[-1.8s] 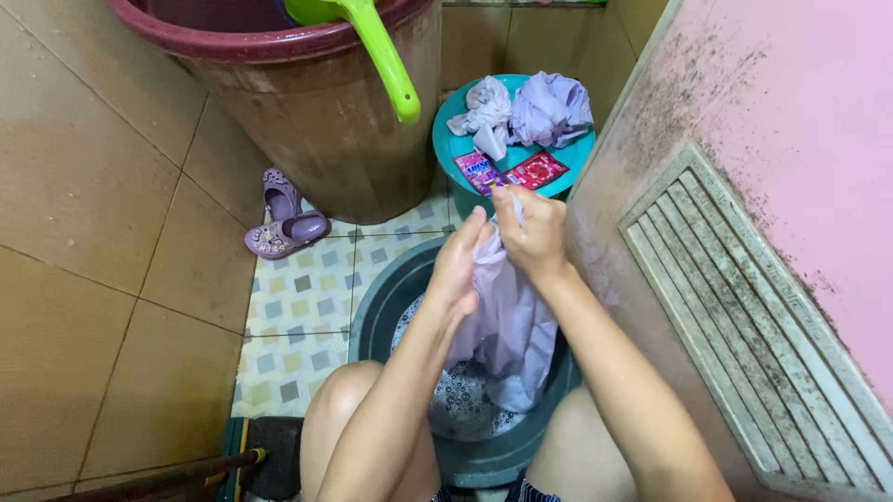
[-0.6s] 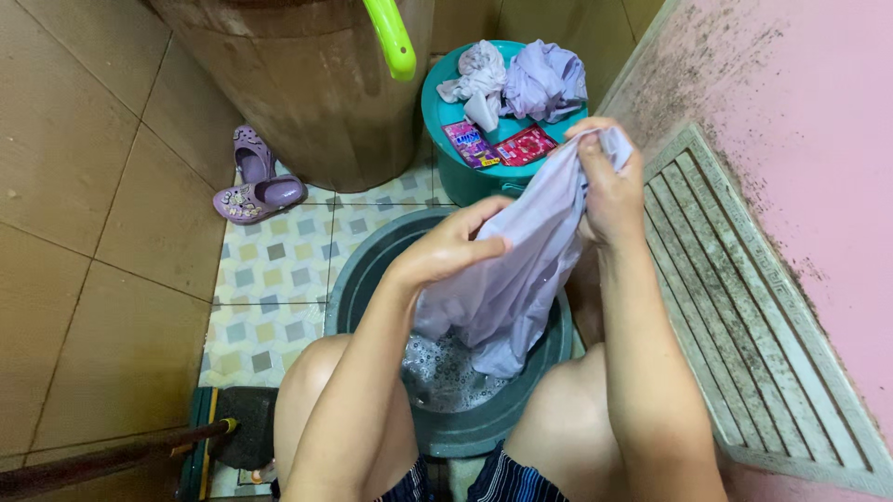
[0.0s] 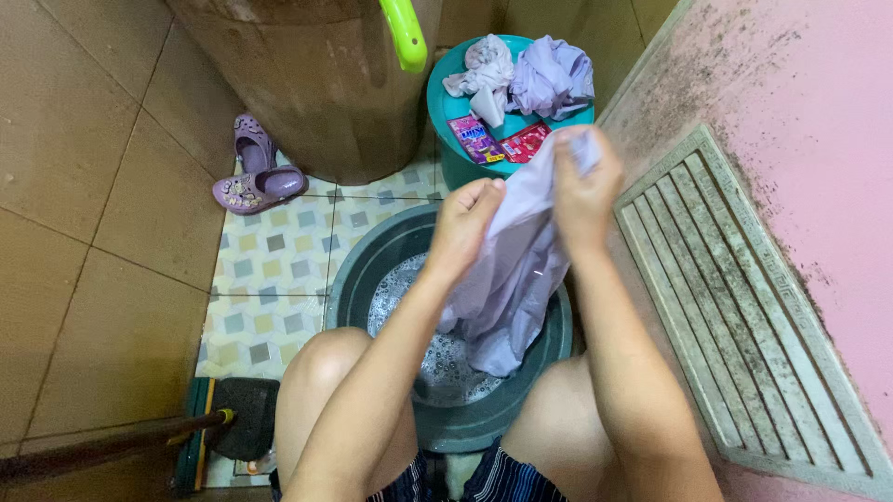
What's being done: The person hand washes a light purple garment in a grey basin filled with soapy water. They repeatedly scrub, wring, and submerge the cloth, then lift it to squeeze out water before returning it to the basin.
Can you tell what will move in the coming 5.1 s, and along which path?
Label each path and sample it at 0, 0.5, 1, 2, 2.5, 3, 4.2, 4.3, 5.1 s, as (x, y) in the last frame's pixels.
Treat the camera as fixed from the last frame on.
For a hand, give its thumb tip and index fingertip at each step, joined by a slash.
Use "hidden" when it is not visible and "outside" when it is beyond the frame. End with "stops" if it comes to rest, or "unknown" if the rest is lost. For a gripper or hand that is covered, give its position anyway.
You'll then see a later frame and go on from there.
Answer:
light purple garment: (513, 265) (494, 317) (489, 321) (503, 299) (510, 277) (521, 267) (488, 317) (495, 304) (489, 315)
left hand: (502, 179)/(491, 212) (466, 182)/(484, 197) (453, 189)/(471, 197) (488, 190)/(510, 204) (507, 184)/(503, 203) (521, 220)/(513, 216) (453, 188)/(475, 197) (465, 191)/(486, 201) (454, 184)/(469, 195)
right hand: (555, 136)/(555, 145) (461, 219)/(458, 214) (442, 233)/(453, 237) (498, 175)/(501, 179) (522, 202)/(526, 203) (572, 139)/(566, 146) (455, 205)/(459, 212) (474, 178)/(477, 189) (460, 207)/(455, 205)

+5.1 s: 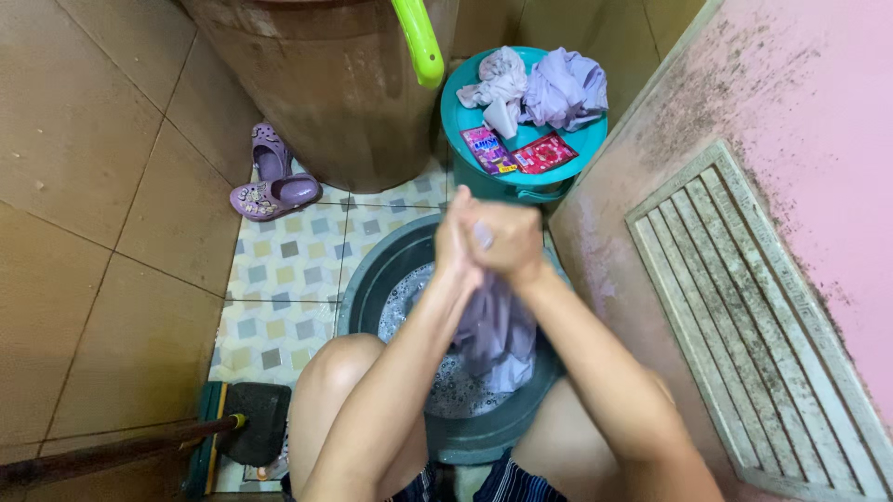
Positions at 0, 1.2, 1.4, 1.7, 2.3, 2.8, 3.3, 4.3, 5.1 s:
light purple garment: (497, 325) (511, 290) (515, 288) (516, 284) (502, 317) (497, 302) (467, 317) (458, 324) (449, 343)
left hand: (462, 194)/(477, 205) (493, 222)/(510, 235) (494, 222)/(521, 212) (492, 212)/(502, 213) (476, 198)/(491, 212) (477, 195)/(512, 207) (445, 264)/(441, 262) (441, 276)/(435, 275) (433, 291)/(433, 285)
right hand: (469, 218)/(464, 216) (566, 199)/(553, 190) (562, 196)/(550, 182) (559, 198)/(546, 183) (487, 193)/(494, 201) (495, 180)/(498, 191) (473, 260)/(481, 255) (469, 270)/(474, 269) (450, 286)/(458, 286)

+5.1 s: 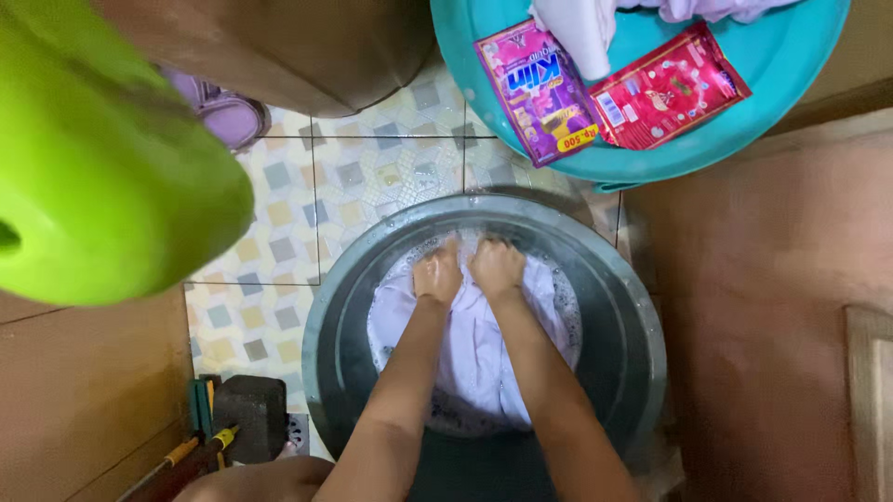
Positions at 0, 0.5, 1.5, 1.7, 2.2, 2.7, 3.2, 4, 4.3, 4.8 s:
light purple garment: (473, 332) (478, 312) (469, 347) (466, 369) (474, 454) (451, 485) (466, 482) (457, 501) outside outside
left hand: (452, 257)/(452, 248) (439, 234)/(442, 236) (453, 284)/(447, 280) (427, 292)/(429, 303) (385, 328)/(403, 347) (418, 350)/(443, 353) (442, 364)/(464, 371) (437, 372)/(441, 395) (422, 364)/(428, 390) (397, 427)/(403, 433)
right hand: (474, 253)/(485, 250) (484, 224)/(486, 222) (510, 249)/(495, 245) (501, 262)/(492, 262) (356, 482)/(374, 467) (408, 429)/(416, 420) (443, 398)/(450, 396) (429, 428)/(439, 427) (403, 486)/(414, 476) outside/(432, 475)

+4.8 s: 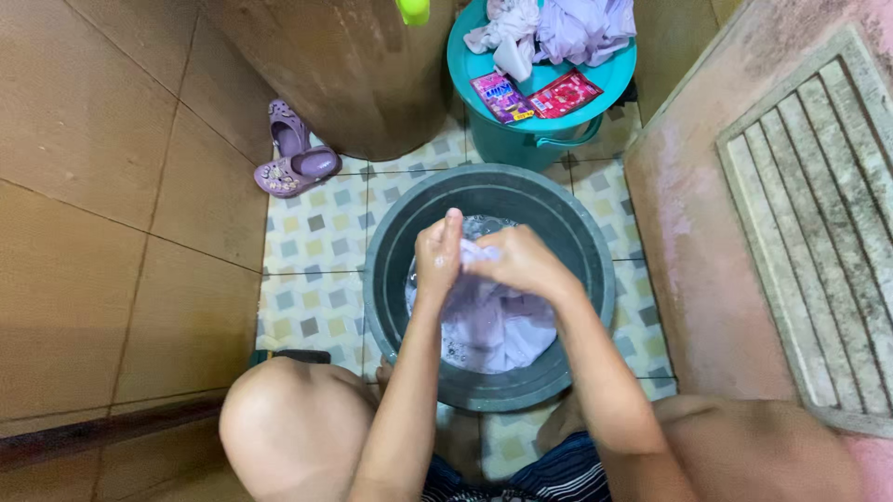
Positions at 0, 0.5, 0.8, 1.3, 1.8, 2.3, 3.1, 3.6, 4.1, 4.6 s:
light purple garment: (488, 307) (514, 270) (512, 283) (512, 286) (491, 319) (497, 315) (494, 311) (508, 273) (492, 322) (499, 317)
left hand: (455, 212)/(455, 242) (495, 234)/(491, 242) (452, 224)/(460, 229) (457, 236)/(468, 238) (464, 236)/(471, 251) (472, 244)/(484, 246) (482, 228)/(490, 246) (489, 253)/(472, 263) (445, 231)/(458, 251) (467, 232)/(474, 255)
right hand: (469, 269)/(478, 259) (557, 169)/(550, 173) (433, 297)/(447, 291) (450, 282)/(449, 281) (464, 270)/(462, 265) (481, 241)/(482, 244) (478, 279)/(477, 249) (576, 207)/(571, 185) (458, 272)/(459, 268) (475, 249)/(478, 254)

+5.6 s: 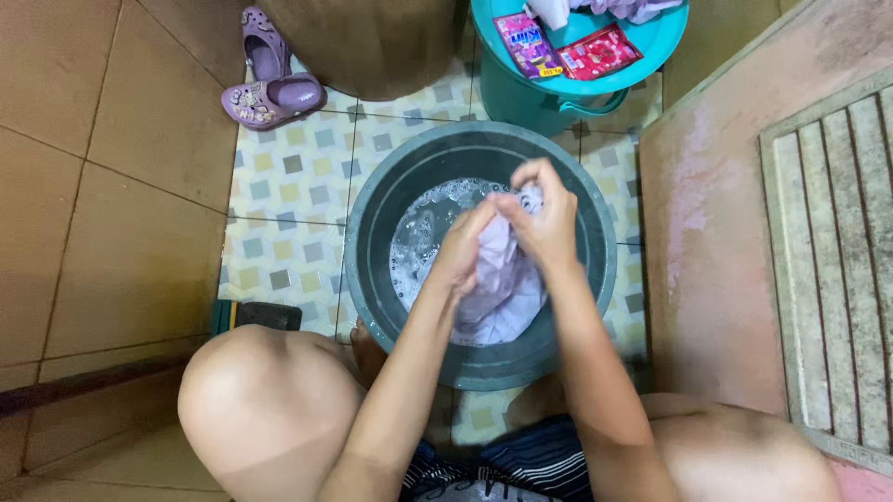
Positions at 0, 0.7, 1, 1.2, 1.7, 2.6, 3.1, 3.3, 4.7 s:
light purple garment: (498, 276) (530, 261) (508, 249) (479, 250) (479, 277) (503, 250) (489, 241) (484, 250) (482, 240)
left hand: (490, 200)/(503, 211) (505, 229)/(488, 231) (484, 187)/(490, 191) (424, 185)/(436, 209) (458, 183)/(462, 209) (461, 185)/(488, 190) (453, 198)/(456, 178) (471, 231)/(456, 200) (484, 235)/(468, 201)
right hand: (494, 193)/(519, 186) (632, 220)/(612, 183) (562, 170)/(577, 139) (425, 283)/(438, 271) (450, 243)/(459, 247) (573, 159)/(572, 183) (507, 202)/(534, 172) (476, 239)/(503, 198) (482, 255)/(513, 239)

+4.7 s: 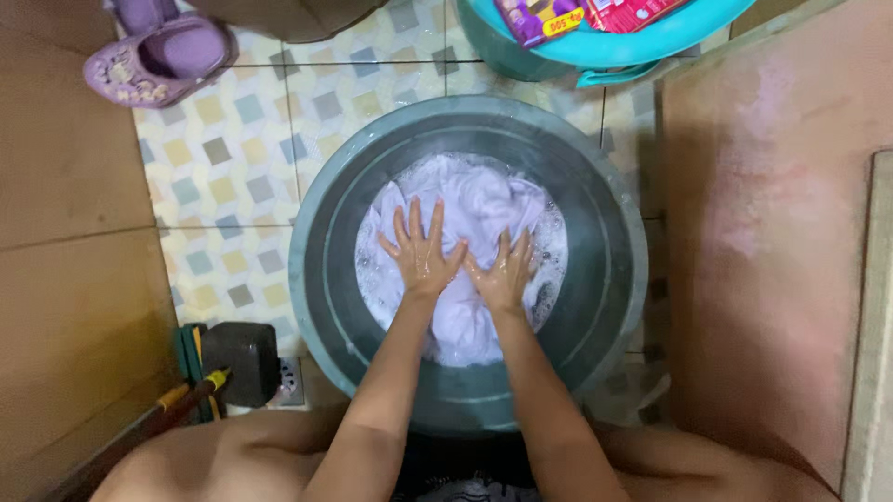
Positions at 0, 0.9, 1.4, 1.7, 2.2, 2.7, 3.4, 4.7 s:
light purple garment: (463, 244) (452, 248) (431, 243) (433, 231) (427, 239) (408, 294) (446, 272) (455, 254)
left hand: (464, 241)/(440, 201) (399, 221)/(391, 216) (453, 260)/(429, 217) (450, 242)/(429, 196) (468, 277)/(498, 266) (415, 279)/(458, 255) (524, 309)/(538, 262) (494, 285)/(500, 248)
right hand: (465, 257)/(503, 232) (496, 233)/(509, 204) (440, 321)/(483, 251) (443, 315)/(454, 257) (486, 274)/(485, 223) (408, 394)/(412, 376) (473, 303)/(523, 204) (465, 276)/(525, 200)

